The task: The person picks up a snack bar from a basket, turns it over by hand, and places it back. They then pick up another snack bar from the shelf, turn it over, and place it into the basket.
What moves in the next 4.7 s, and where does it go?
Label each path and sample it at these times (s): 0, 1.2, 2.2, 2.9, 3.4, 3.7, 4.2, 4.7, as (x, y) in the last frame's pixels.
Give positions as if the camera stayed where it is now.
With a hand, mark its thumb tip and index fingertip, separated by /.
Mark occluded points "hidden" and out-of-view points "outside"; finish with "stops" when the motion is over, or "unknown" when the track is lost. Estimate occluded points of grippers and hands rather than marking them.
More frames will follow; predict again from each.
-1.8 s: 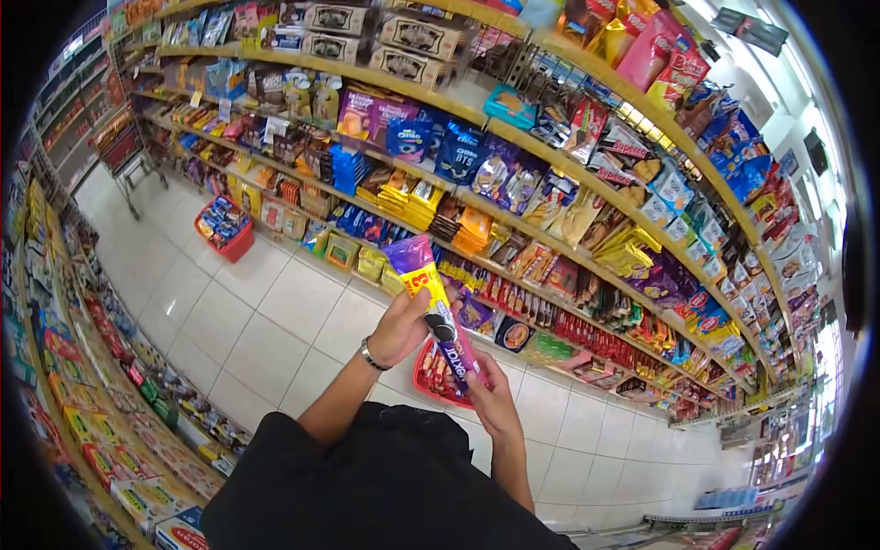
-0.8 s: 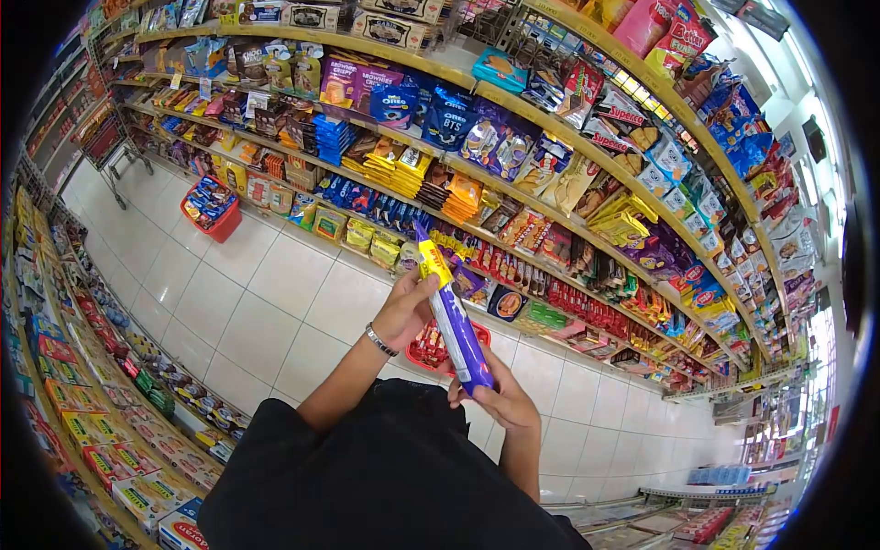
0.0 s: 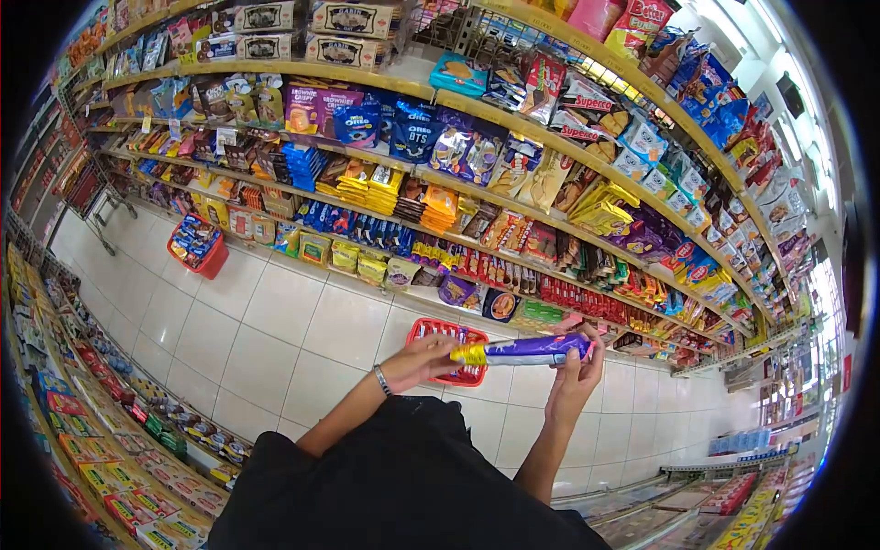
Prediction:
purple and yellow Nextar snack pack: (512, 352) (495, 373) (500, 372) (500, 383) (482, 373) (479, 373) (469, 362) (479, 369)
left hand: (446, 345)/(456, 342) (483, 420)/(478, 403) (483, 407)/(482, 382) (464, 412)/(467, 392) (454, 404)/(458, 382) (451, 405)/(453, 387) (441, 396)/(447, 373) (449, 400)/(452, 377)
right hand: (574, 348)/(589, 329) (502, 347)/(518, 339) (520, 345)/(528, 340) (585, 349)/(590, 345) (554, 349)/(560, 324) (557, 346)/(563, 325) (569, 350)/(570, 328) (551, 352)/(558, 328)

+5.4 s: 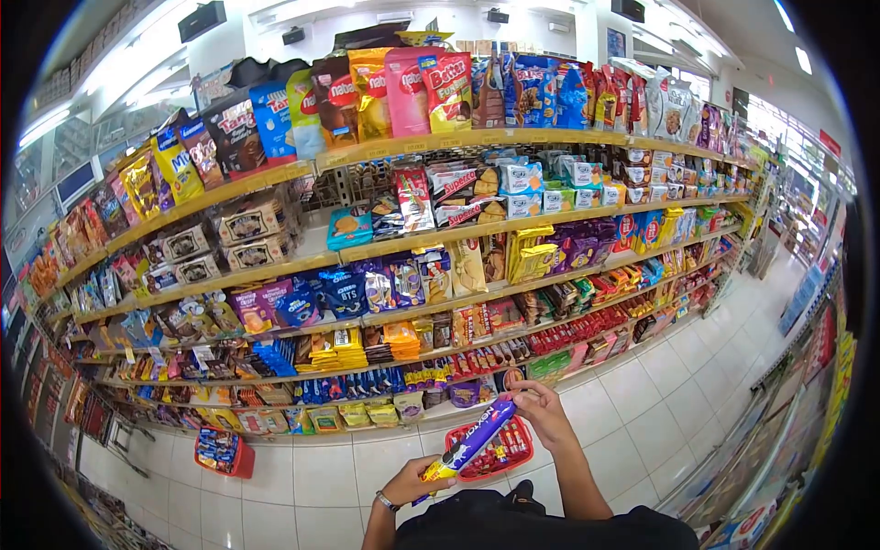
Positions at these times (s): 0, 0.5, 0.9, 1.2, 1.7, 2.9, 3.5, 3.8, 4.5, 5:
purple and yellow Nextar snack pack: (469, 446) (475, 442) (481, 441) (481, 445) (481, 456) (450, 446) (468, 426) (448, 373) (442, 362) (423, 368)
left hand: (456, 484)/(455, 472) (458, 480)/(455, 456) (465, 481)/(463, 461) (469, 482)/(467, 465) (482, 492)/(478, 470) (410, 435)/(401, 425) (464, 521)/(436, 524) (463, 529)/(442, 538) (450, 533)/(438, 540) (448, 530)/(436, 537)
right hand: (518, 398)/(514, 387) (519, 397)/(519, 387) (505, 414)/(501, 393) (500, 418)/(496, 396) (495, 423)/(497, 405) (496, 459)/(488, 444) (476, 449)/(481, 440) (445, 387)/(452, 377) (438, 371)/(449, 364) (419, 376)/(428, 367)

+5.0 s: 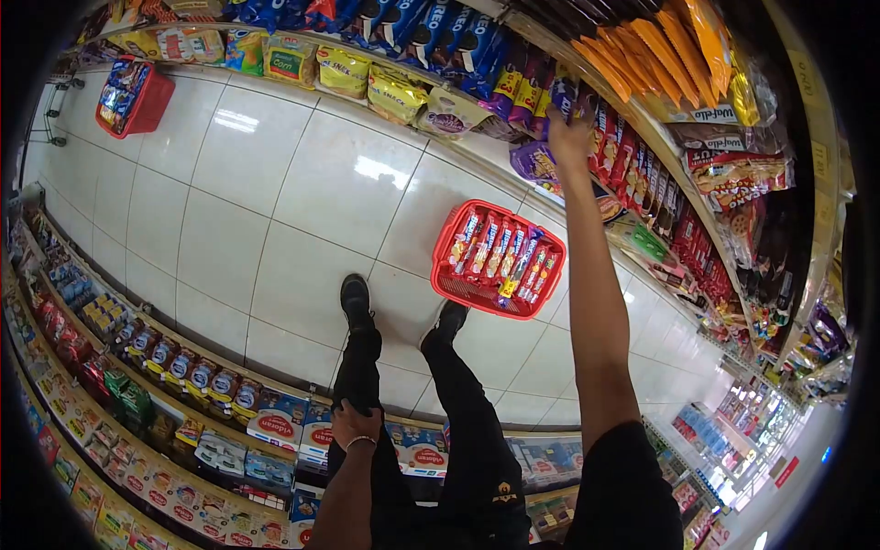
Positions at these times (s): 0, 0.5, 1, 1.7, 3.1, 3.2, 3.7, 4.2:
purple and yellow Nextar snack pack: (564, 99) (558, 90) (542, 122) (518, 103) (563, 97) (562, 100) (566, 96) (579, 127)
right hand: (546, 107)/(570, 103) (548, 101)/(582, 77) (539, 127)/(537, 113) (503, 115)/(522, 88) (553, 100)/(581, 83) (553, 94)/(580, 76) (559, 90)/(584, 79) (555, 251)/(573, 242)

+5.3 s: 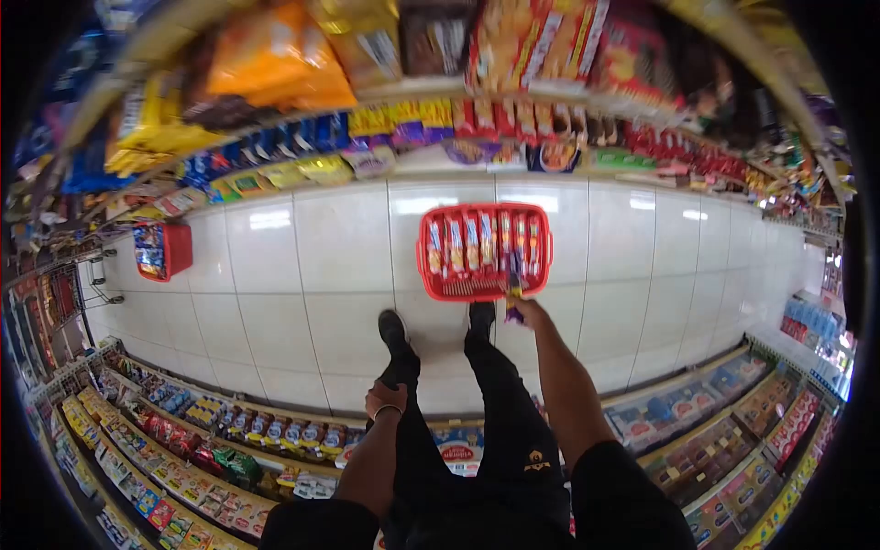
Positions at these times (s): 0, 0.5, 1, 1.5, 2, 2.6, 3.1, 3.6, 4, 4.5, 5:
purple and yellow Nextar snack pack: (514, 282) (438, 422) outside outside outside outside outside outside outside outside outside
left hand: (403, 387)/(385, 386) (345, 404)/(351, 390) outside unknown
right hand: (506, 294)/(508, 304) (444, 482)/(452, 485) outside unknown

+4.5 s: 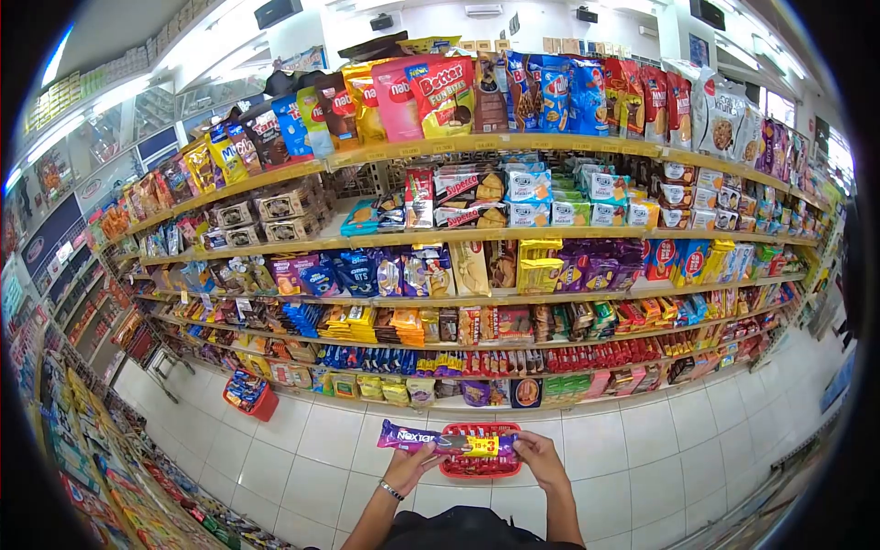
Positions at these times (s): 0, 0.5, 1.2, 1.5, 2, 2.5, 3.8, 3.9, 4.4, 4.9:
purple and yellow Nextar snack pack: (450, 443) (498, 452) (509, 483) (458, 453) (305, 394) (323, 417) (323, 425) (322, 426) (305, 432) (300, 433)
left hand: (431, 445)/(434, 438) (441, 446)/(454, 445) (459, 489)/(465, 489) (406, 451)/(416, 444) (306, 374)/(318, 377) (334, 401)/(345, 413) (316, 404)/(324, 400) (317, 403)/(326, 400) (312, 423)/(331, 404) (304, 464)/(319, 453)
right hand: (514, 445)/(508, 434) (564, 446)/(556, 436) (576, 460)/(570, 451) (523, 445)/(518, 437) (299, 396)/(299, 392) (312, 412)/(314, 414) (329, 448)/(335, 449) (325, 447)/(332, 447) (274, 441)/(291, 419) (275, 410)/(291, 402)

